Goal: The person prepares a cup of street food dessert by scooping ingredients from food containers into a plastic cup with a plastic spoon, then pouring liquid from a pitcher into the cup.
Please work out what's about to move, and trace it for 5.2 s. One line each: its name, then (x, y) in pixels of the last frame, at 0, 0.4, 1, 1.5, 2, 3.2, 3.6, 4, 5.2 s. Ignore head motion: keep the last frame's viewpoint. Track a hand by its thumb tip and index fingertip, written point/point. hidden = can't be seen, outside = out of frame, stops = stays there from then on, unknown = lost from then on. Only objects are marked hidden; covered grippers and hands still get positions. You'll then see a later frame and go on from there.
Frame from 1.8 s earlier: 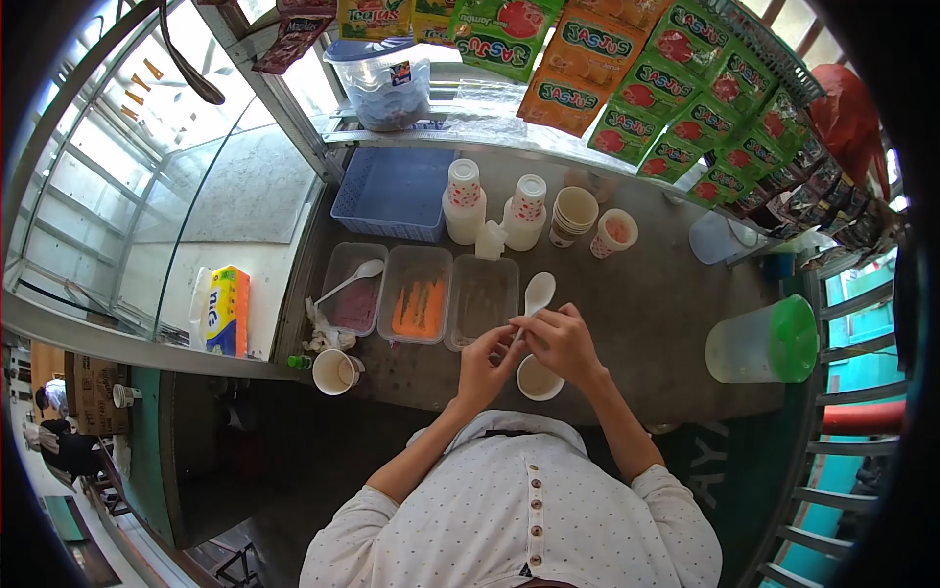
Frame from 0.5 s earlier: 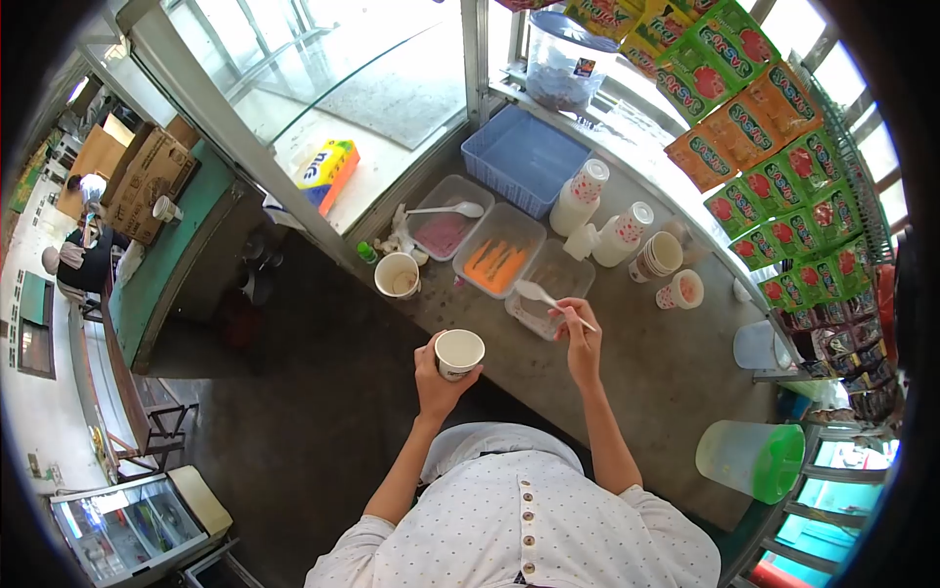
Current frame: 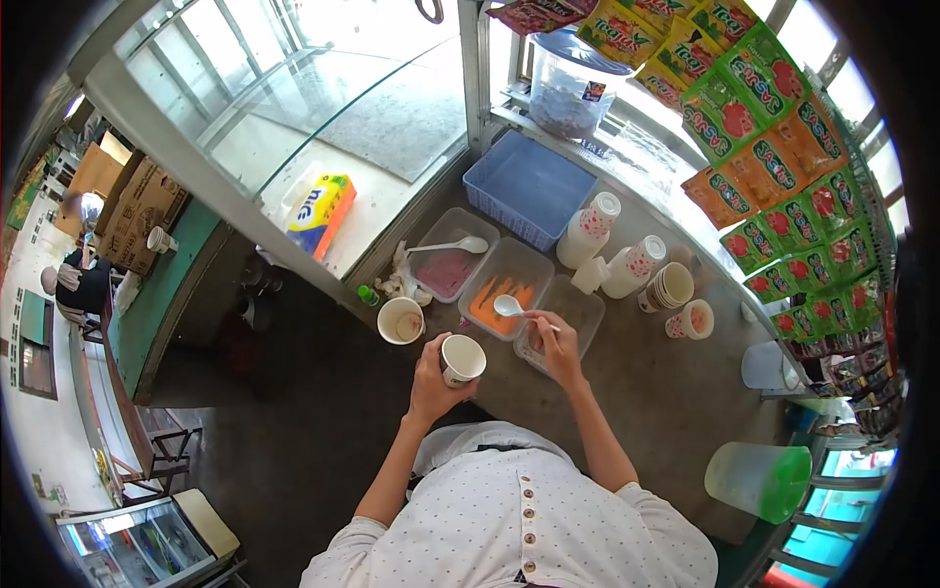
white plastic spoon: (526, 313) (520, 320) (502, 332) (516, 318) (513, 321) (515, 311) (517, 313) hidden (523, 316)
paper cup with dark print: (461, 362) (468, 342) (469, 341) (464, 347) (468, 346) (461, 345) (466, 342) (468, 343) hidden
left hand: (477, 377)/(448, 335) (482, 361)/(454, 317) (482, 360)/(456, 316) (479, 365)/(451, 322) (483, 364)/(456, 322) (481, 359)/(443, 317) (480, 358)/(453, 322) (483, 359)/(457, 321) unknown

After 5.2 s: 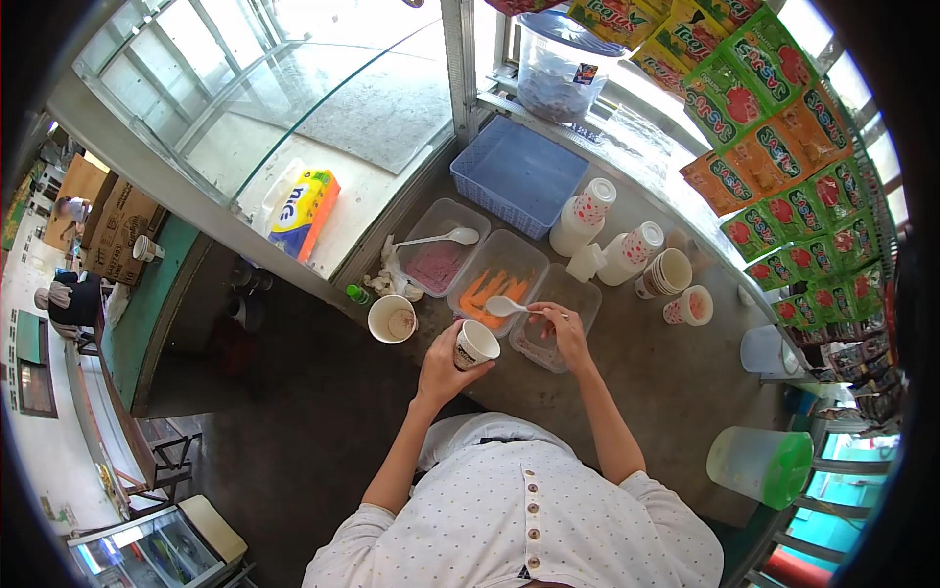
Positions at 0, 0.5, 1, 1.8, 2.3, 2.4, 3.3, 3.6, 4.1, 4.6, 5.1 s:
white plastic spoon: (519, 309) (516, 314) (515, 315) (507, 310) (503, 315) (511, 303) (515, 317) (502, 323) (513, 311) (512, 304) (515, 297)
paper cup with dark print: hidden (474, 345) (471, 344) (468, 343) (461, 339) (461, 340) (465, 341) (465, 341) (463, 341) (463, 341) (493, 365)
right hand: (547, 309)/(529, 309) (544, 315)/(526, 313) (541, 316)/(523, 315) (535, 313)/(518, 310) (535, 321)/(513, 319) (540, 310)/(519, 307) (545, 315)/(526, 315) (535, 324)/(514, 323) (544, 314)/(524, 312) (536, 312)/(520, 304) (553, 337)/(556, 314)

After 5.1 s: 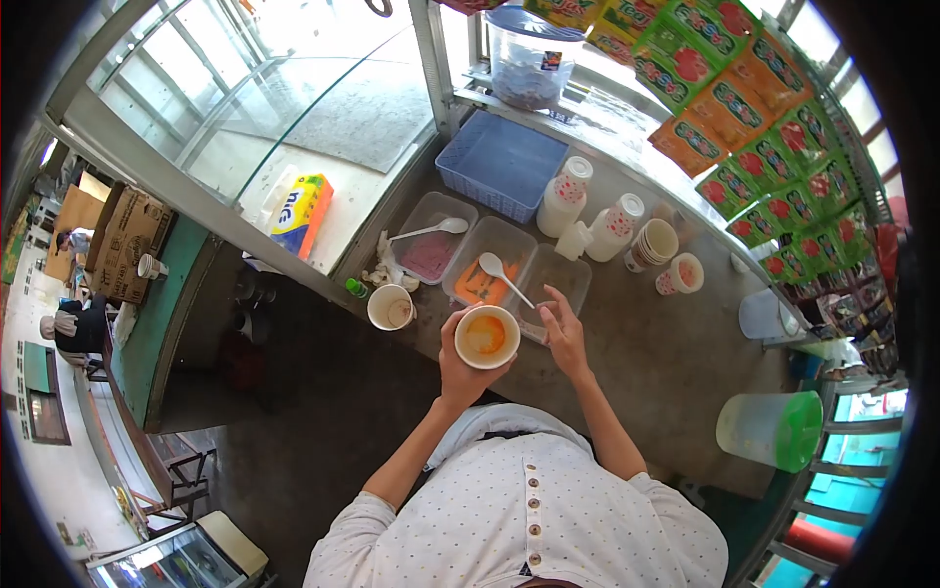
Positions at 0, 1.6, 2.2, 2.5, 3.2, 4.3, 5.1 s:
paper cup with dark print: (486, 338) (710, 409) (723, 414) (723, 415) (719, 418) (721, 419) (743, 420)
plastic pitcher with green lid: (770, 429) (788, 429) stops
left hand: (514, 355)/(469, 310) (703, 434)/(718, 388) (714, 437)/(733, 393) (715, 439)/(734, 394) (709, 442)/(730, 395) (712, 442)/(732, 396) (735, 444)/(753, 397)
right hand: (544, 312)/(546, 290) (819, 441)/(815, 412) (820, 435)/(815, 406) (820, 433)/(814, 404) (816, 431)/(809, 402) (817, 431)/(808, 398) (821, 435)/(815, 404)

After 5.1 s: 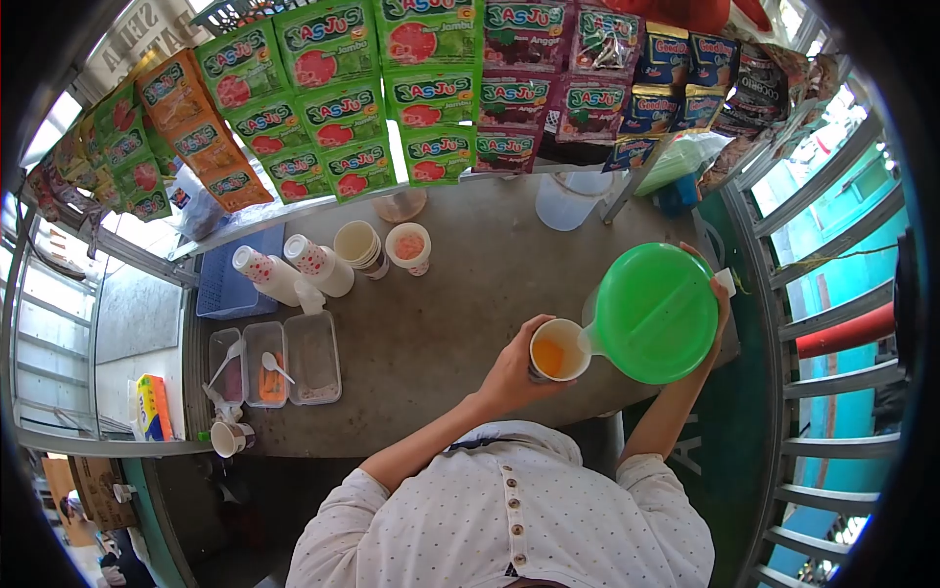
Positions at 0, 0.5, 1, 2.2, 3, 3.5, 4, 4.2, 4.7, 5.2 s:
white plastic spoon: (276, 367) (276, 367) (276, 367) (268, 364) (371, 398) (403, 394) (398, 391) (400, 391) (406, 397) (408, 394)
paper cup with dark print: (558, 351) (511, 357) (400, 386) (243, 437) (372, 391) (404, 389) stops
plastic pitcher with green lid: (652, 315) (654, 306) (666, 297) stops
left hand: (570, 383)/(552, 317) (528, 384)/(500, 329) (423, 407)/(378, 361) (261, 449)/(229, 421) (384, 415)/(354, 367) (419, 408)/(393, 365) (418, 400)/(386, 366) (418, 399)/(387, 369) (417, 396)/(386, 370) (418, 397)/(382, 378)
right hand: (719, 277)/(681, 246) (738, 290)/(708, 255) (732, 271)/(716, 255) (270, 367)/(267, 363) (371, 414)/(374, 411) (401, 399)/(403, 397) (396, 401)/(398, 398) (396, 399)/(399, 397) (403, 403)/(404, 400) (406, 404)/(407, 403)

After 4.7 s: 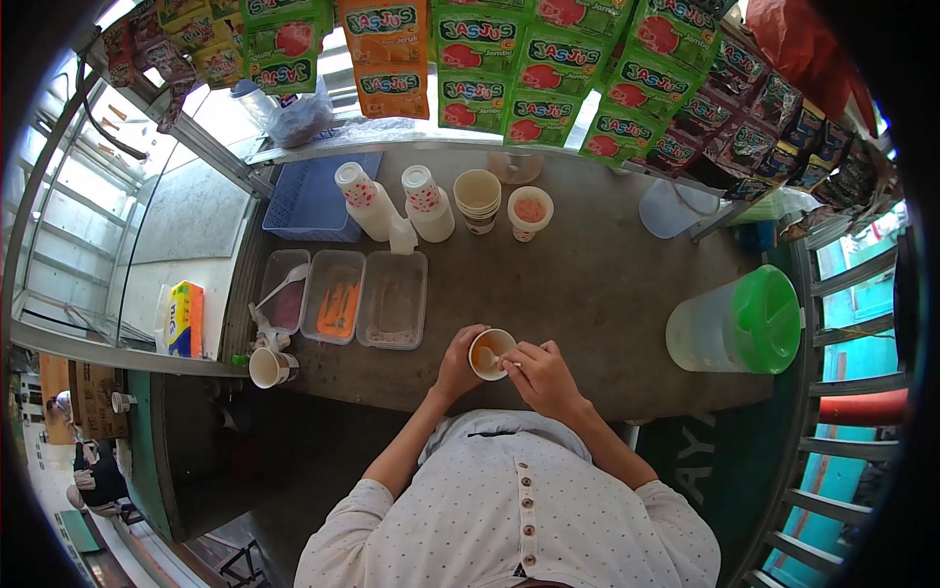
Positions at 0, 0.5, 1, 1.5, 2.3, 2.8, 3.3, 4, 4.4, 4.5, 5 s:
white plastic spoon: (504, 360) (507, 357) (508, 355) (510, 354) (526, 344) (528, 345) stops
paper cup with dark print: (492, 354) (493, 355) (497, 351) (498, 353) (517, 346) stops
left hand: (501, 362)/(482, 328) (502, 363)/(478, 335) (503, 370)/(484, 330) (504, 365)/(487, 331) (513, 367)/(510, 322) stops
right hand: (507, 365)/(506, 363) (510, 367)/(508, 366) (514, 362)/(511, 362) (516, 356)/(514, 357) (529, 342)/(525, 345) (534, 341)/(532, 345) (537, 333)/(535, 348) (540, 331)/(540, 346) stops

